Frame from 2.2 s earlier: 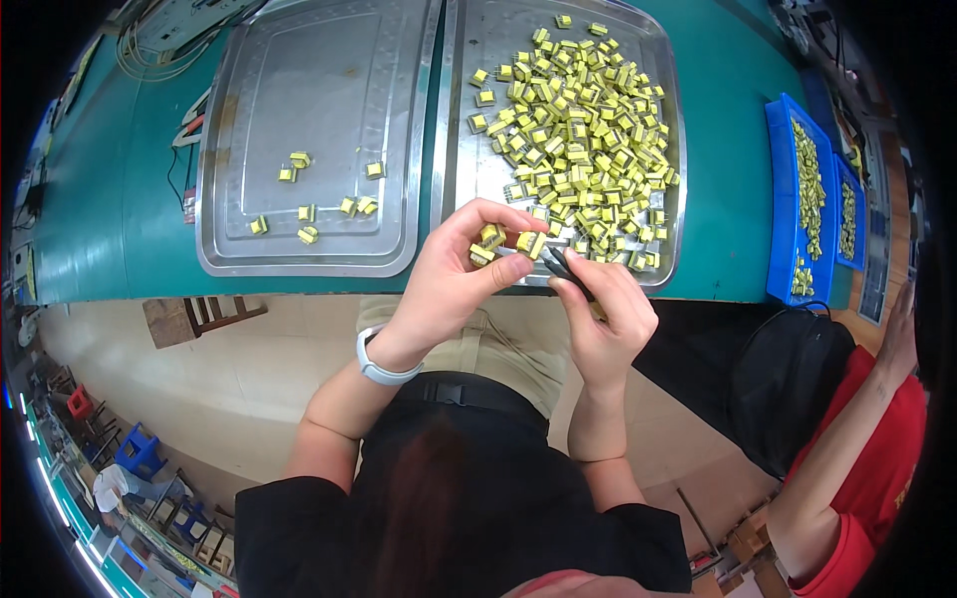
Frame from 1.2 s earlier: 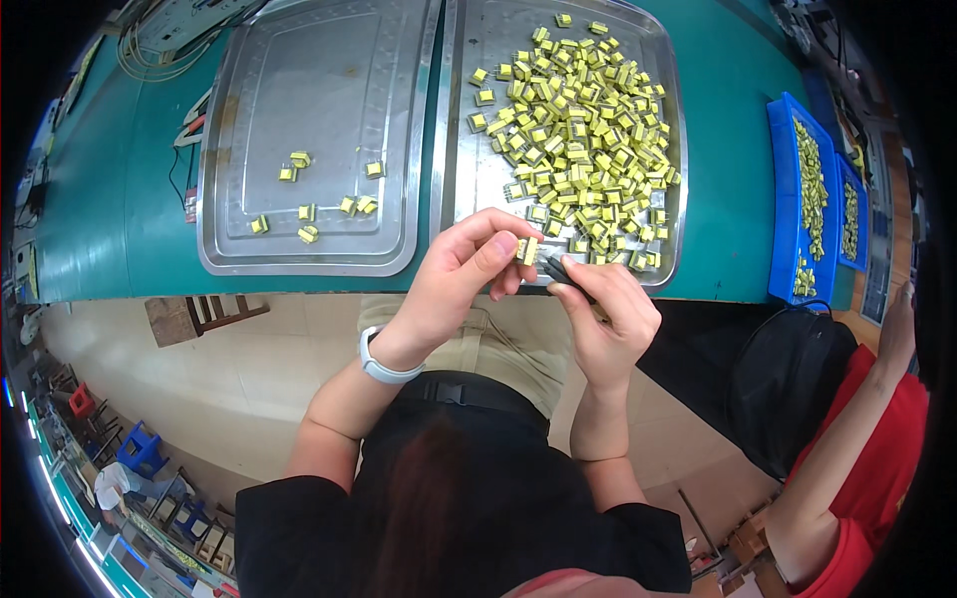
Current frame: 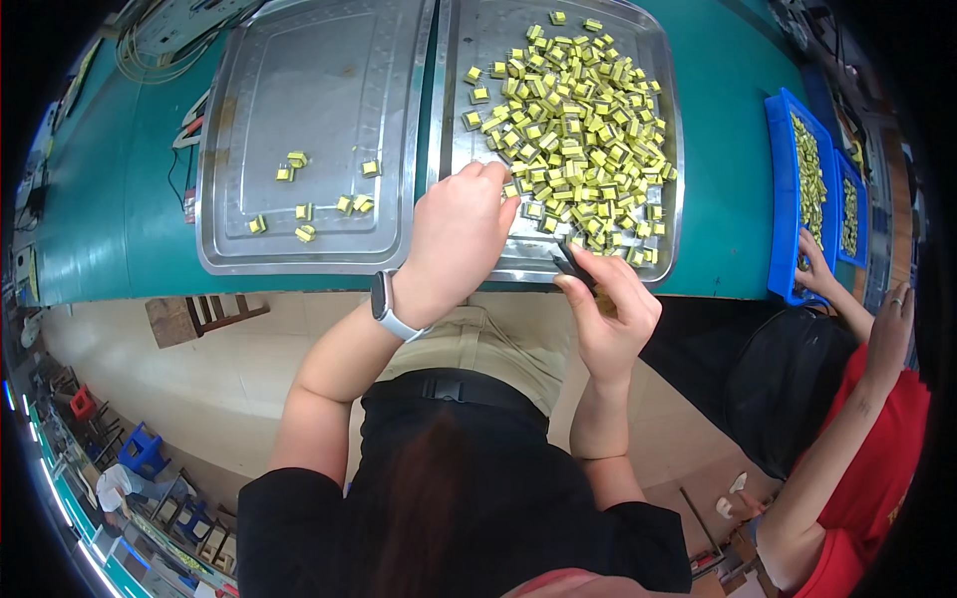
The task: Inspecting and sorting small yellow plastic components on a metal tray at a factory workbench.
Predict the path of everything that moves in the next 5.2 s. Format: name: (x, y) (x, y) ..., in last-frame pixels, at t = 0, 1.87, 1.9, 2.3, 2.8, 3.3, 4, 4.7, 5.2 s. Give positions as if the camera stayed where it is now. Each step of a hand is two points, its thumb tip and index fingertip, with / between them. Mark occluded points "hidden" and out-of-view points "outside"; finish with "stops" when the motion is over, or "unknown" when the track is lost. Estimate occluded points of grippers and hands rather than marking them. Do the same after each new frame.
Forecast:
yellow-handled cutters: (583, 277) (567, 284) (564, 284) (569, 285) (577, 279) (570, 283) (570, 285) (615, 247) (571, 240)
handful of small yellow components: (507, 190) (505, 249) (502, 249) (507, 250) (505, 252) (514, 269) (515, 272) (358, 177) hidden
left hand: (513, 202)/(506, 177) (525, 270)/(524, 228) (524, 270)/(524, 228) (524, 268)/(525, 229) (501, 227)/(517, 253) (512, 234)/(520, 274) (512, 235)/(523, 275) (377, 176)/(367, 164) (500, 157)/(523, 134)
right hand: (558, 275)/(576, 248) (544, 282)/(555, 256) (544, 283)/(556, 257) (545, 284)/(558, 258) (553, 280)/(569, 250) (549, 285)/(562, 253) (548, 287)/(562, 256) (596, 243)/(617, 219) (557, 229)/(577, 208)

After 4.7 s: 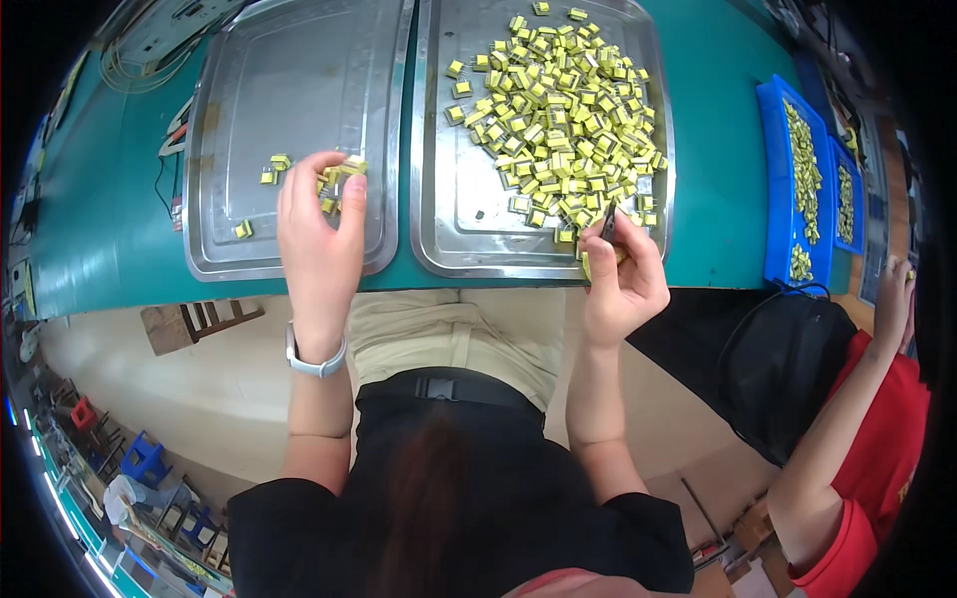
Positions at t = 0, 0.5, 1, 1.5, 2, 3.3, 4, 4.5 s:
yellow-handled cutters: (604, 239) (558, 234) (571, 239) (559, 237) (568, 237) (515, 300) (532, 287) (538, 287)
bunch of small yellow components: hidden hidden (512, 167) (497, 200) (490, 190) (508, 226) stops
left hand: (357, 177)/(347, 165) (483, 151)/(505, 127) (513, 184)/(510, 150) (486, 208)/(500, 180) (492, 206)/(487, 175) (507, 238)/(494, 213) (510, 236)/(492, 213) (512, 235)/(504, 208)
right hand: (585, 236)/(605, 210) (543, 223)/(563, 200) (541, 220)/(560, 197) (532, 229)/(550, 205) (546, 231)/(574, 199) (495, 310)/(533, 223) (506, 293)/(534, 210) (534, 271)/(526, 211)

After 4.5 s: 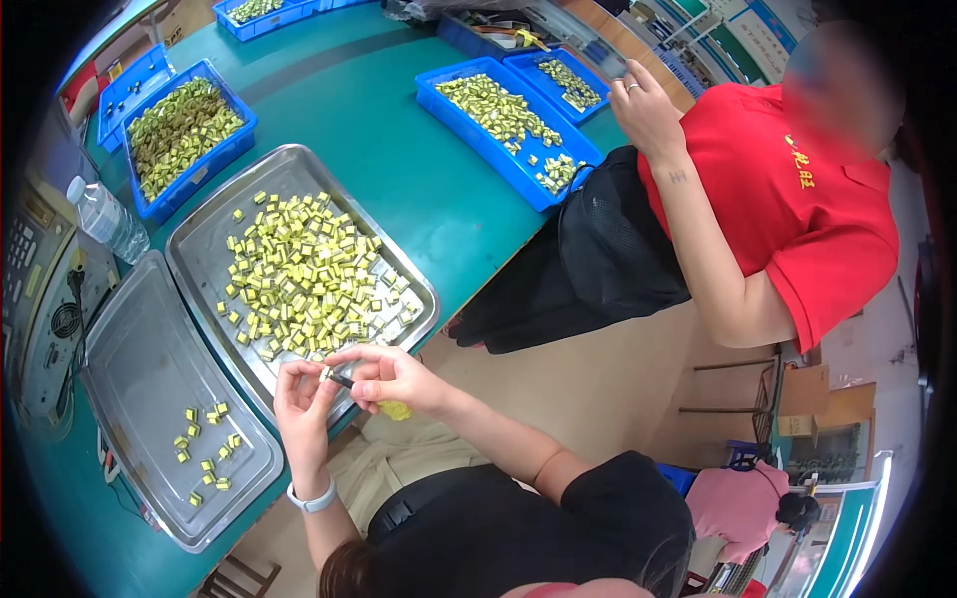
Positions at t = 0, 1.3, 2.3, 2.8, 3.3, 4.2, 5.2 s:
yellow-handled cutters: (371, 396) (378, 400) (373, 400) (369, 397) (368, 400) (371, 397) (384, 356)
bunch of small yellow components: (325, 374) (312, 369) (302, 369) (299, 373) (297, 378) (300, 373) (318, 366)
left hand: (330, 381)/(313, 370) (317, 384)/(299, 366) (309, 382)/(289, 363) (302, 381)/(284, 367) (295, 382)/(283, 370) (299, 380)/(286, 366) (305, 380)/(308, 351)
right hand: (353, 391)/(325, 359) (352, 393)/(323, 366) (341, 390)/(312, 365) (340, 390)/(314, 374) (340, 394)/(314, 377) (343, 390)/(317, 375) (377, 366)/(369, 338)

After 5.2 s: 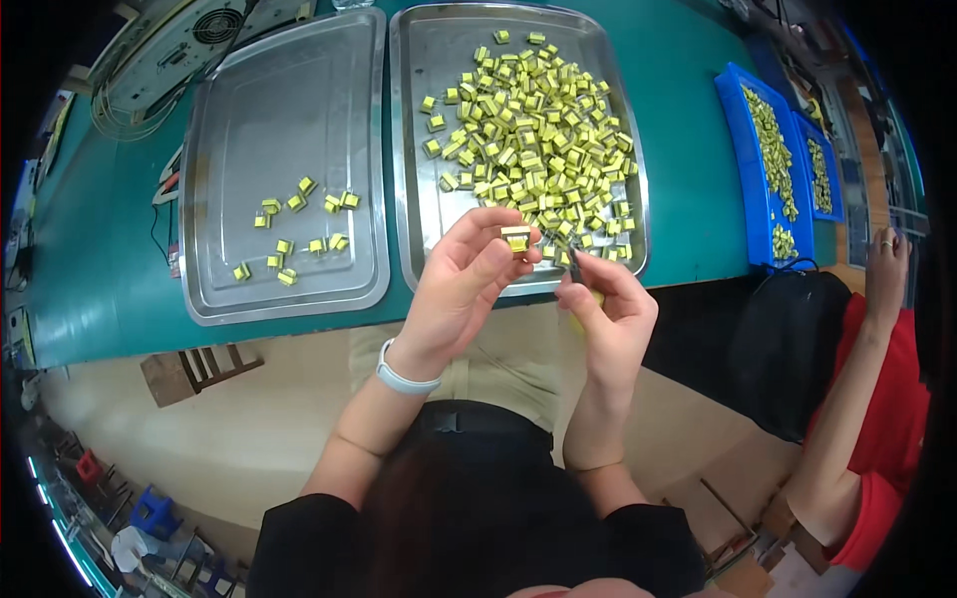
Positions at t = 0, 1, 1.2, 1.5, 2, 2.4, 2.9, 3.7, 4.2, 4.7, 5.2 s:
yellow-handled cutters: (577, 280) (548, 278) (549, 278) (556, 277) (551, 282) (553, 282) (565, 273) (563, 283) (529, 297) (529, 295) (537, 295)
bunch of small yellow components: (516, 239) (502, 243) (502, 243) (498, 239) (503, 250) (503, 253) (441, 230) (417, 232) (444, 275) (447, 276) (459, 277)
left hand: (496, 243)/(511, 215) (505, 268)/(487, 237) (505, 267)/(487, 237) (487, 245)/(494, 225) (482, 238)/(511, 235) (483, 232)/(515, 237) (412, 201)/(451, 200) (447, 234)/(437, 204) (478, 298)/(472, 259) (476, 297)/(474, 259) (448, 265)/(489, 246)
right hand: (565, 283)/(574, 251) (525, 280)/(538, 250) (526, 280)/(539, 249) (529, 280)/(543, 249) (528, 283)/(540, 255) (535, 285)/(543, 256) (542, 278)/(553, 247) (538, 290)/(553, 256) (511, 300)/(515, 269) stops

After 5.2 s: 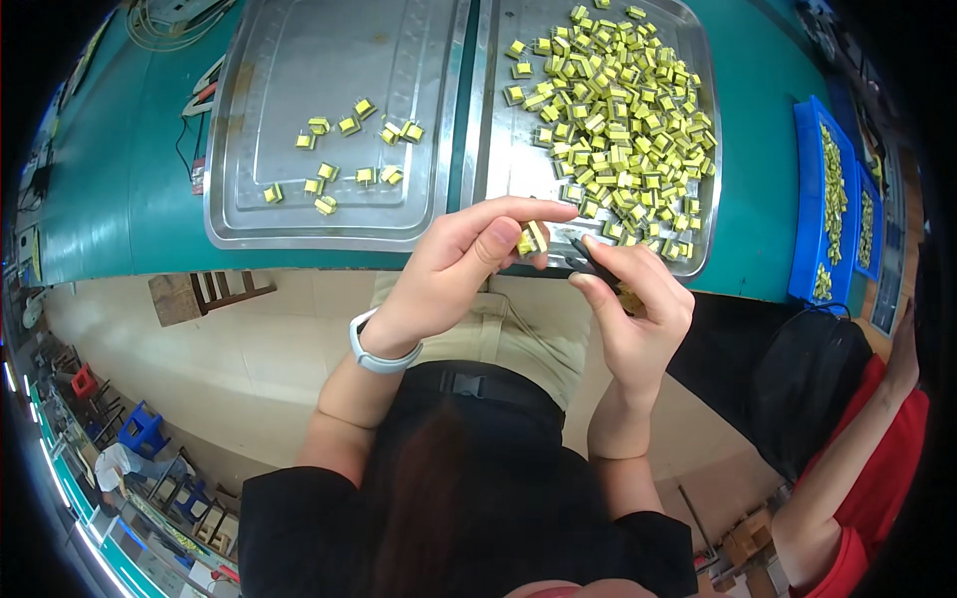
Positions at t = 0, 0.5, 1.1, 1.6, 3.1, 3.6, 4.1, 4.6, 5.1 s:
yellow-handled cutters: (603, 274) (588, 282) (641, 268) (640, 267) (617, 278) (610, 278) (595, 280) (605, 285) (637, 277)
bunch of small yellow components: (531, 238) (532, 257) (533, 215) (540, 210) (542, 238) (525, 234) (536, 253) (366, 174) hidden
left hand: (525, 222)/(566, 211) (522, 226)/(569, 217) (563, 213)/(557, 212) (554, 218)/(554, 199) (559, 253)/(568, 221) (526, 222)/(544, 227) (532, 222)/(543, 243) (380, 171)/(381, 156) (514, 193)/(535, 134)
right hand: (575, 278)/(591, 241) (564, 290)/(575, 252) (616, 269)/(636, 235) (624, 270)/(643, 237) (595, 276)/(607, 250) (582, 282)/(598, 249) (575, 289)/(585, 254) (575, 285)/(588, 249) (607, 278)/(623, 245)

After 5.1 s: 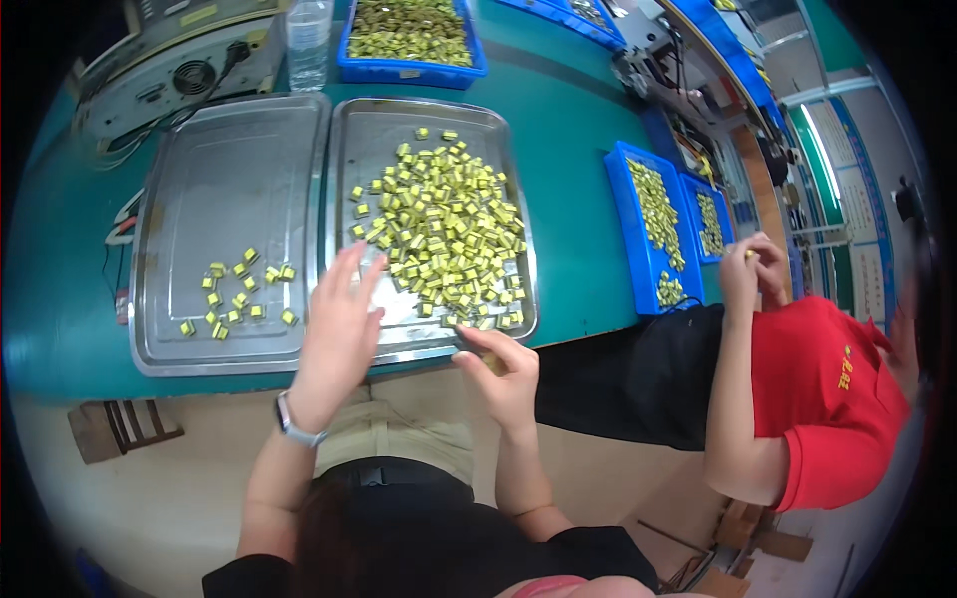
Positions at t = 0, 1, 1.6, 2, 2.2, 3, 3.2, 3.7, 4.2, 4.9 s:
yellow-handled cutters: (478, 350) (464, 342) (443, 345) (439, 343) (439, 344) (437, 350) (438, 348) (442, 346) (491, 334) (551, 305)
metal tray with few components: (230, 232) (230, 232) (230, 232) (230, 232) (230, 232) (230, 232) (230, 232) (230, 232) (235, 243) (219, 257)
small yellow component: hidden (405, 329) (395, 328) (398, 328) (394, 324) (389, 338) (390, 337) (371, 333) hidden hidden
left hand: (370, 311)/(377, 262) (411, 341)/(406, 315) (388, 331)/(395, 311) (391, 332)/(398, 314) (379, 324)/(397, 313) (370, 311)/(398, 328) (371, 311)/(399, 328) (349, 314)/(371, 324) (146, 325)/(131, 319) (136, 347)/(123, 336)
right hand: (455, 358)/(460, 329) (447, 347)/(452, 319) (425, 352)/(429, 321) (423, 349)/(426, 323) (425, 349)/(426, 323) (423, 355)/(422, 332) (425, 354)/(424, 329) (429, 350)/(427, 326) (469, 331)/(474, 305) (544, 279)/(551, 271)

